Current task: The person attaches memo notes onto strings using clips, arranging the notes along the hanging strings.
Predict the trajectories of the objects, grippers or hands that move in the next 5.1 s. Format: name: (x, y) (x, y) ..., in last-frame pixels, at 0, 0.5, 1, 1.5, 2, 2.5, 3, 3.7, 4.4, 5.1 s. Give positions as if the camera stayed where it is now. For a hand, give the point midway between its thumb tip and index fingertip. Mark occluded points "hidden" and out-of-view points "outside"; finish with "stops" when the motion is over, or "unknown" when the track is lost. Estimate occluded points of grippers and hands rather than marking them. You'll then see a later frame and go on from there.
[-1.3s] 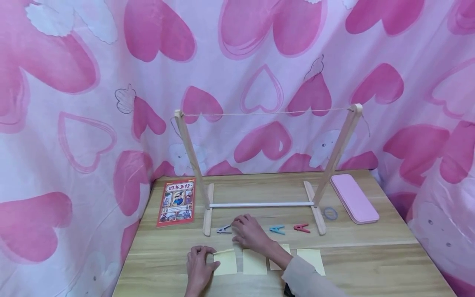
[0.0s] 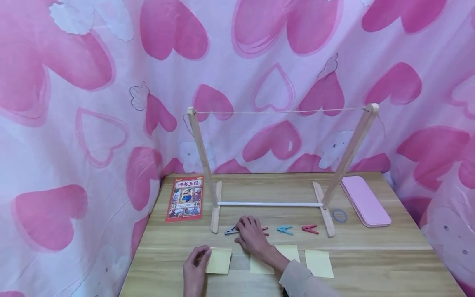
yellow memo note: (219, 261) (217, 264) (219, 261) (215, 249) (219, 218) (223, 175) (228, 141) (229, 129) stops
gray-blue clothespin: (232, 231) (231, 231) (232, 230) (232, 228) (245, 199) (258, 135) (241, 103) (227, 111) stops
left hand: (210, 251) (207, 252) (209, 252) (206, 245) (206, 213) (211, 170) (216, 135) (215, 122) (217, 125) (222, 133)
right hand: (237, 237) (234, 235) (232, 232) (235, 227) (248, 200) (264, 131) (245, 93) (227, 103) (223, 106) (264, 170)

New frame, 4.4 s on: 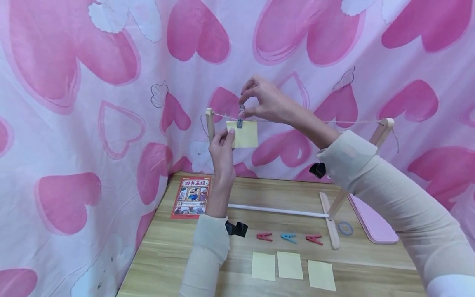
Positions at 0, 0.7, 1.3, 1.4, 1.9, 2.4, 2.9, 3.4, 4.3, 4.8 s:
yellow memo note: (263, 266) (263, 266) (263, 266) (263, 266) (263, 266) (263, 266) (265, 264) (262, 258) (263, 220) (272, 174)
red clothespin: (264, 237) (264, 237) (264, 237) (264, 237) (264, 237) (264, 237) (266, 236) (267, 234) (294, 197) (305, 151)
left hand: (232, 127) (236, 135) (242, 182) (242, 194) (258, 238) (260, 255) (260, 259) (255, 252) (250, 213) (258, 165)
right hand: (240, 109) (277, 174) (296, 202) (295, 206) (283, 222) (275, 231) (269, 240) (271, 235) (294, 196) (305, 147)

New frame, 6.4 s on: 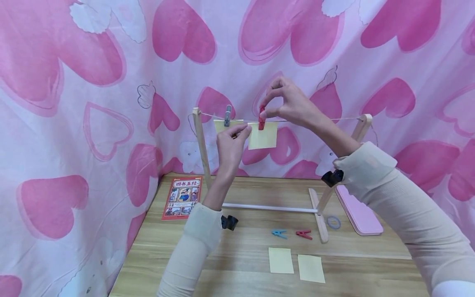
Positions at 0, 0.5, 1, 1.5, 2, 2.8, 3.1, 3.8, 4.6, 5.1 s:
yellow memo note: (262, 136) (263, 137) (263, 139) (275, 124) stops
yellow memo note: (281, 261) (281, 261) (281, 261) (281, 261) (281, 261) (281, 261) (281, 261) (282, 263) (274, 239) (270, 233)
turquoise clothespin: (279, 233) (279, 233) (279, 233) (279, 233) (279, 233) (279, 233) (279, 233) (280, 234) (295, 221) (299, 213)
left hand: (251, 125) (252, 129) (246, 137) (248, 139) (250, 165) (252, 228) (268, 245) (275, 260) (264, 232) (258, 223)
right hand: (263, 110) (264, 110) (264, 111) (277, 113) (292, 172) (297, 217) (292, 227) (287, 239) (296, 218) (302, 213)

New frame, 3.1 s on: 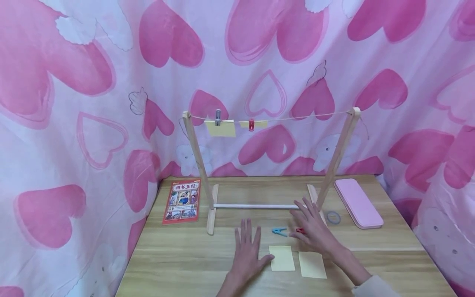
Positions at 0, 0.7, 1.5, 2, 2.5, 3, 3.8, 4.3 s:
yellow memo note: (282, 258) (281, 260) (271, 237) (265, 231) (266, 221) (281, 182) (286, 137) (288, 134)
turquoise clothespin: (280, 232) (279, 232) (292, 218) (295, 210) (296, 206) (302, 164) (291, 110) (286, 114)
left hand: (267, 243) (275, 258) (262, 230) (255, 222) (258, 214) (271, 175) (274, 128) (276, 126)
right hand: (290, 224) (286, 236) (293, 215) (298, 209) (299, 206) (307, 162) (294, 100) (288, 104)

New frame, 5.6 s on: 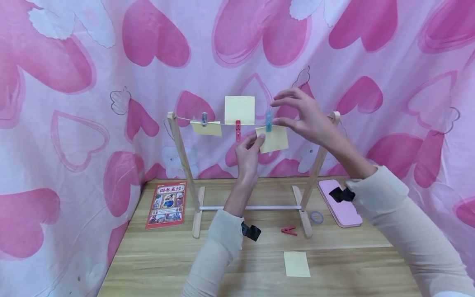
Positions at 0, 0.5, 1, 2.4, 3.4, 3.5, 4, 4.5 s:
yellow memo note: (297, 264) (297, 264) (297, 264) (297, 264) (295, 261) (295, 261) (286, 244) (281, 231)
red clothespin: (289, 231) (289, 231) (289, 231) (289, 231) (290, 230) (290, 229) (290, 229) (300, 222)
left hand: (265, 133) (266, 136) (251, 172) (289, 253) (287, 259) (286, 257) (277, 242) (270, 226)
right hand: (274, 114) (281, 171) (306, 192) (298, 223) (298, 232) (297, 232) (296, 233) (302, 219)

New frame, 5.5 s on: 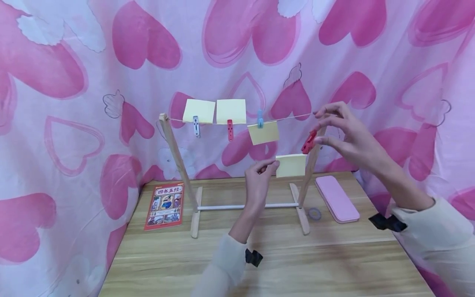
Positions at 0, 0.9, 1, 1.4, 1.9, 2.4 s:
yellow memo note: (291, 166) (297, 134) stops
red clothespin: (310, 142) (298, 110) (298, 110) (297, 111) (294, 114) (293, 115)
left hand: (280, 161) (286, 130) stops
right hand: (314, 138) (301, 100) (300, 100) (298, 102) (296, 108) (296, 109)

